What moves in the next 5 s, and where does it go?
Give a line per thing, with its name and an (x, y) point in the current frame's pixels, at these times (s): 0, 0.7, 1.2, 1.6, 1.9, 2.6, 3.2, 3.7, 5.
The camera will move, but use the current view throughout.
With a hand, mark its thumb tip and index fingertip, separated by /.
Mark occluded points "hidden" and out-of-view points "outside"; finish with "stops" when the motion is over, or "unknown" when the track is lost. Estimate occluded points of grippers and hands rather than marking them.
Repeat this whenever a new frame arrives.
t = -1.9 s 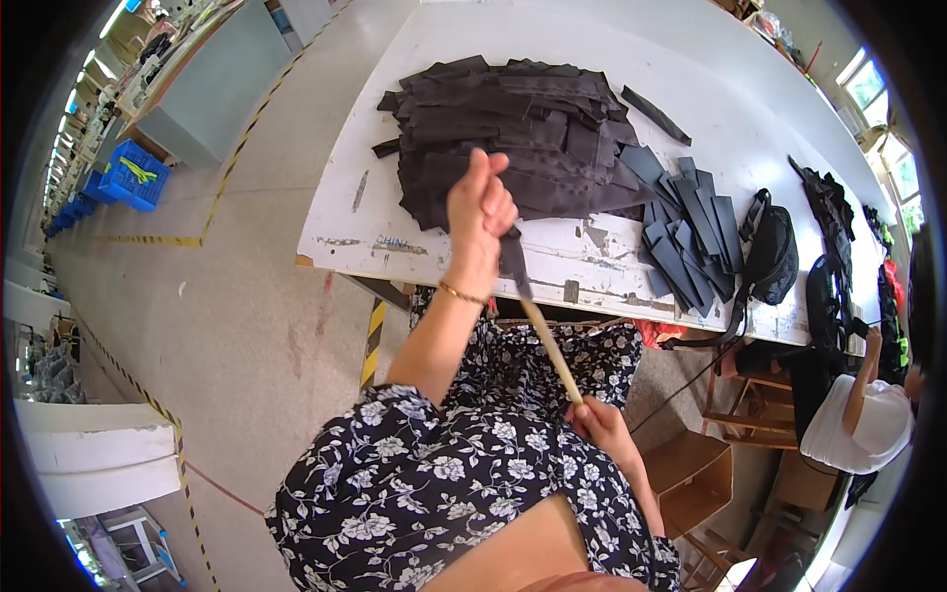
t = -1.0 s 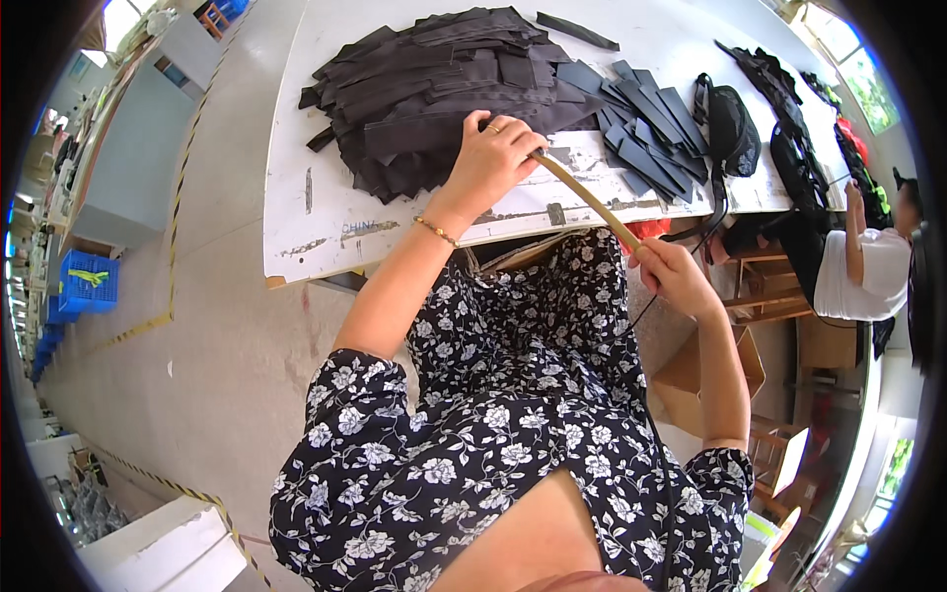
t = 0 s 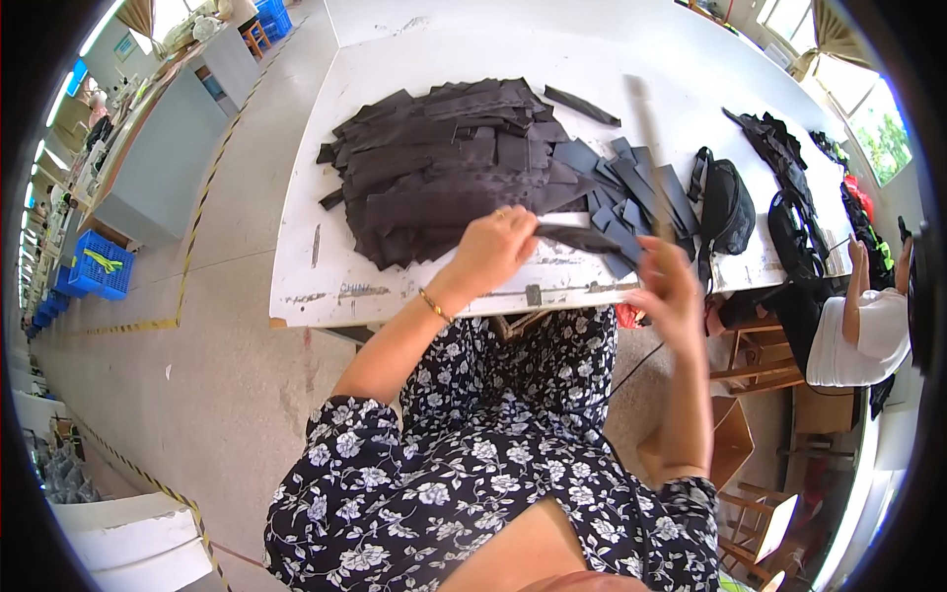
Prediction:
wooden hooked stick: (651, 163) (594, 92) (580, 119) (567, 134) (653, 66) (571, 215) (478, 245) (501, 279) (525, 160)
dark fabric sleeve: (570, 235) (547, 206) (560, 231) (562, 239) (597, 134) (566, 59) stops
dark fabric sleeve: hidden hidden hidden hidden hidden (462, 203) (464, 236) (474, 244) (500, 248)
left hand: (534, 241)/(528, 229) (524, 201)/(515, 174) (553, 190)/(556, 194) (538, 179)/(561, 190) (567, 260)/(569, 264) (470, 213)/(463, 201) (462, 216)/(468, 194) (449, 202)/(472, 202) (429, 190)/(453, 199)
right hand: (624, 291)/(639, 248) (584, 183)/(579, 185) (586, 210)/(586, 205) (583, 209)/(581, 216) (629, 110)/(624, 123) (642, 233)/(634, 214) (539, 278)/(529, 273) (530, 314)/(527, 313) (525, 271)/(531, 244)

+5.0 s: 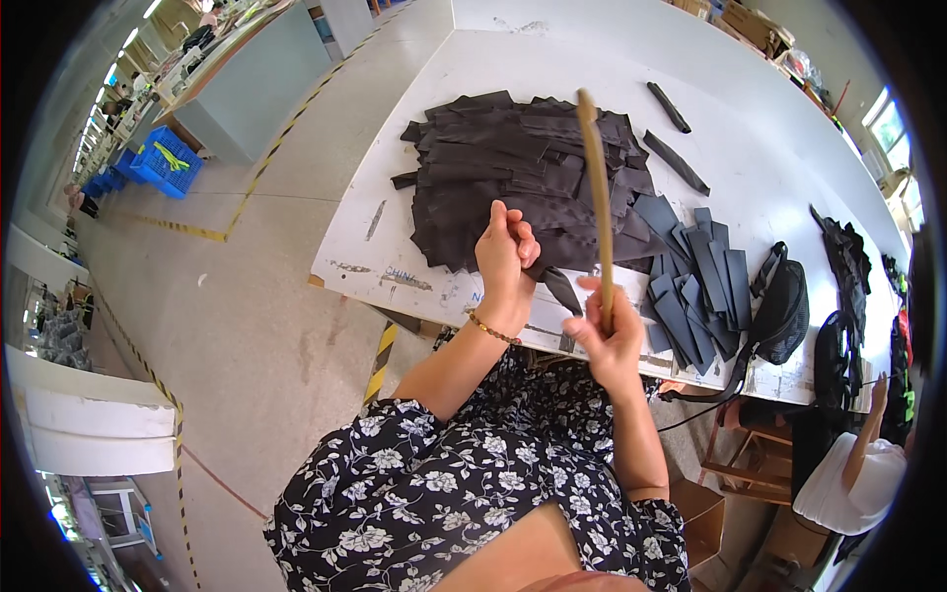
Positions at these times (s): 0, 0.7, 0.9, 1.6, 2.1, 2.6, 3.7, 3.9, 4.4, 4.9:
wooden hooked stick: (601, 204) (747, 146) (779, 145) (633, 188) (611, 191) (642, 192) (760, 164) (777, 156) (662, 204) (614, 209)
dark fabric sleeve: (550, 281) (649, 293) (681, 253) (603, 305) (587, 305) (574, 302) (657, 240) (681, 153) (679, 145) (679, 145)
dark fabric sleeve: hidden hidden hidden hidden hidden hidden hidden hidden (590, 168) (607, 222)
left hand: (498, 202)/(519, 218) (610, 337)/(603, 361) (583, 385)/(570, 407) (599, 254)/(601, 262) (590, 236)/(599, 260) (590, 288)/(590, 280) (574, 336)/(578, 335) (552, 240)/(555, 234) (588, 185)/(586, 168) (604, 235)/(600, 246)
right hand: (565, 316)/(581, 290) (704, 225)/(689, 240) (753, 201)/(734, 217) (619, 279)/(615, 282) (602, 281)/(600, 289) (619, 281)/(626, 270) (718, 214)/(710, 226) (758, 182)/(745, 190) (658, 274)/(661, 268) (637, 255)/(641, 248)

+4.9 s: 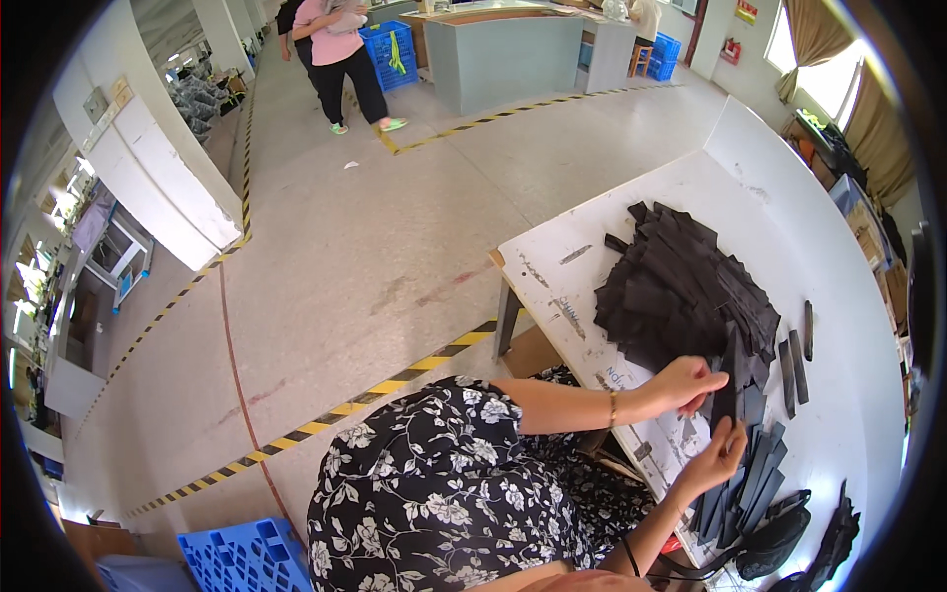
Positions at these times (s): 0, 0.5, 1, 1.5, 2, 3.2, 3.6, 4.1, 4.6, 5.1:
wooden hooked stick: (738, 379) (778, 400) (691, 406) (702, 364) (651, 414) (710, 381) (762, 371) (773, 407) (769, 363) (842, 412)
dark fabric sleeve: (728, 385) (721, 368) (703, 299) (697, 371) (676, 382) (686, 386) (688, 401) (694, 381) (697, 414) (739, 448)
left hand: (722, 393)/(710, 398) (727, 330)/(727, 341) (714, 285)/(715, 295) (694, 387)/(701, 381) (709, 344)/(710, 354) (699, 307)/(704, 329) (709, 330)/(709, 353) (706, 303)/(708, 316) (728, 373)/(726, 364) (710, 455)/(698, 443)
right hand: (729, 422)/(735, 419) (725, 449)/(727, 435) (668, 484)/(662, 472) (675, 438)/(684, 422) (631, 450)/(632, 436) (670, 419)/(681, 418) (701, 421)/(697, 423) (712, 433)/(714, 428) (723, 420)/(714, 424) (770, 444)/(765, 447)

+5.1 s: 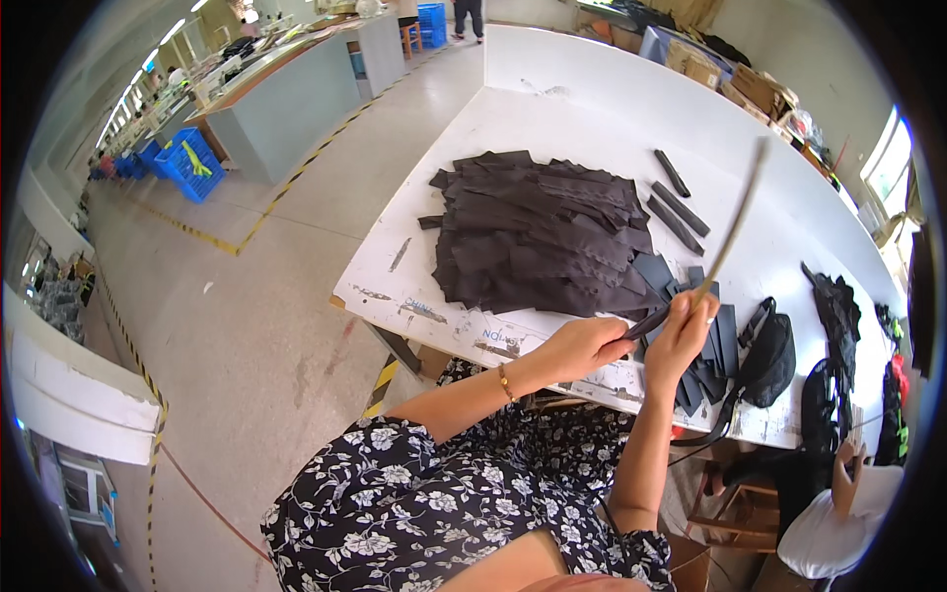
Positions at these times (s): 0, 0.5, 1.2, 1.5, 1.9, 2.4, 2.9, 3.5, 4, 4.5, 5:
wooden hooked stick: (737, 222) (691, 180) (677, 247) (674, 241) (726, 249) (733, 231) (732, 218) (622, 279) (609, 313) (550, 291) (548, 361)
dark fabric sleeve: (648, 323) (627, 331) (598, 339) (592, 334) (604, 337) (631, 320) (658, 247) (649, 268) stops
dark fabric sleeve: hidden hidden hidden hidden hidden hidden hidden (560, 206) (566, 243) (549, 299) (523, 311)
left hand: (629, 343)/(610, 341) (624, 307)/(620, 303) (609, 288)/(606, 304) (605, 278)/(593, 307) (624, 325)/(618, 315) (606, 353)/(604, 368) (546, 198)/(543, 192) (547, 207)/(550, 202) (582, 275)/(582, 271) (553, 277)/(571, 281) (515, 235)/(528, 250)
right hand: (681, 297)/(677, 303) (668, 270)/(661, 283) (626, 315)/(617, 322) (619, 309)/(619, 314) (661, 294)/(650, 291) (676, 274)/(666, 278) (719, 261)/(712, 259) (663, 341)/(659, 332) (633, 354)/(633, 336) (576, 364)/(579, 340) (567, 424)/(561, 413)

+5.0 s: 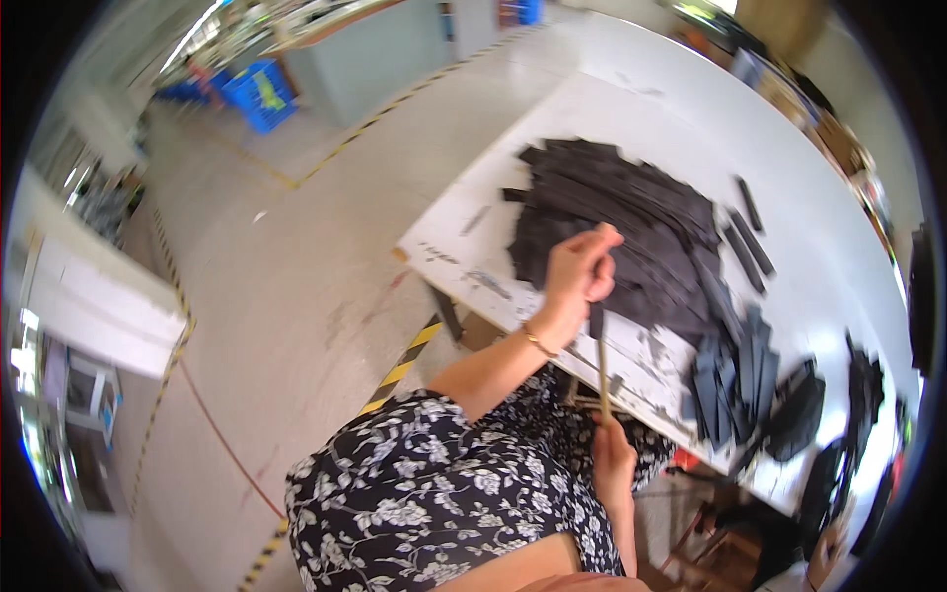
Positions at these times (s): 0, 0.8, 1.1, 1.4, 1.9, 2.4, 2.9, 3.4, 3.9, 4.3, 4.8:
wooden hooked stick: (602, 363) (688, 274) (724, 289) (789, 262) (814, 253) (744, 266) (735, 273) (761, 272) (737, 266) (749, 235) (752, 227)
dark fabric sleeve: (596, 308) (636, 325) (671, 328) (697, 350) (710, 339) (670, 348) (672, 333) (681, 349) (698, 350) (707, 348) (714, 342)
left hand: (607, 229)/(615, 248) (622, 247)/(632, 262) (682, 337)/(690, 288) (692, 353)/(678, 364) (645, 327)/(649, 327) (687, 309)/(684, 300) (683, 298)/(682, 307) (685, 340)/(672, 349) (641, 319)/(644, 326) (690, 294)/(689, 253) (665, 332)/(666, 328)
right hand: (604, 431)/(601, 418) (653, 335)/(653, 331) (677, 337)/(682, 333) (720, 336)/(718, 338) (765, 303)/(751, 304) (696, 330)/(692, 328) (682, 333)/(677, 331) (707, 328)/(705, 333) (728, 304)/(728, 302) (735, 306)/(737, 302) (750, 309)/(751, 305)

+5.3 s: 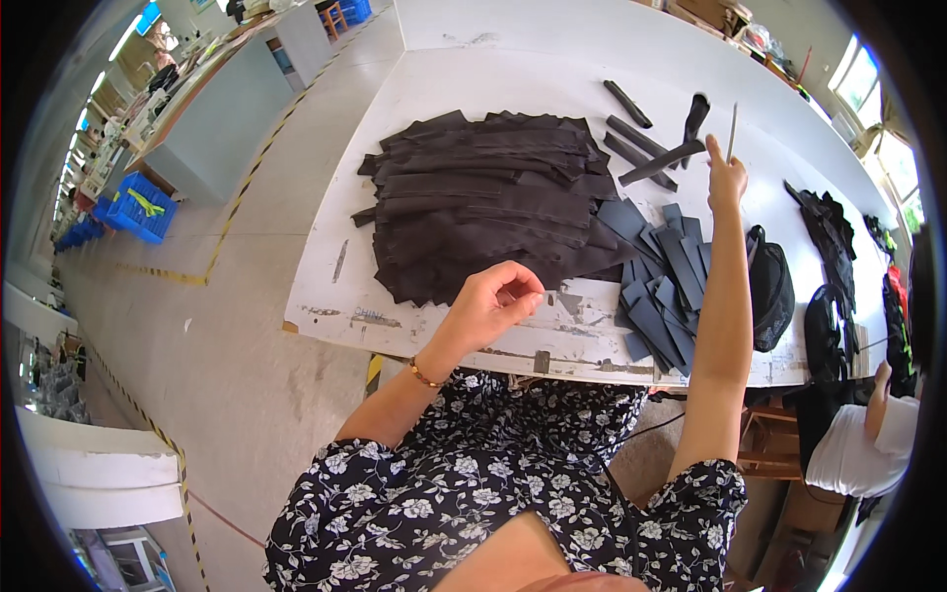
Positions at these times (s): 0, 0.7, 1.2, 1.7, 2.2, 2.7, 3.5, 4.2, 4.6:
wooden hooked stick: (732, 133) (600, 220) (545, 198) (584, 224) (557, 309) (504, 272) (554, 368) (539, 233) (767, 202)
dark fabric sleeve: (694, 124) (648, 129) stops
dark fabric sleeve: hidden (483, 195) (514, 245) (485, 238) (474, 223) (500, 282) (487, 287) (558, 306) (617, 301)
left hand: (537, 295)/(535, 291) (481, 200)/(473, 189) (545, 291)/(540, 280) (502, 232)/(510, 226) (489, 209)/(497, 210) (509, 260)/(528, 261) (441, 213)/(465, 218) (583, 326)/(592, 279) (587, 344)/(584, 358)
right hand: (710, 139)/(718, 156) (645, 287)/(638, 273) (557, 285)/(555, 282) (587, 316)/(574, 308) (594, 373)/(583, 365) (548, 344)/(549, 329) (583, 422)/(586, 430) (576, 297)/(579, 297) (663, 246)/(652, 247)

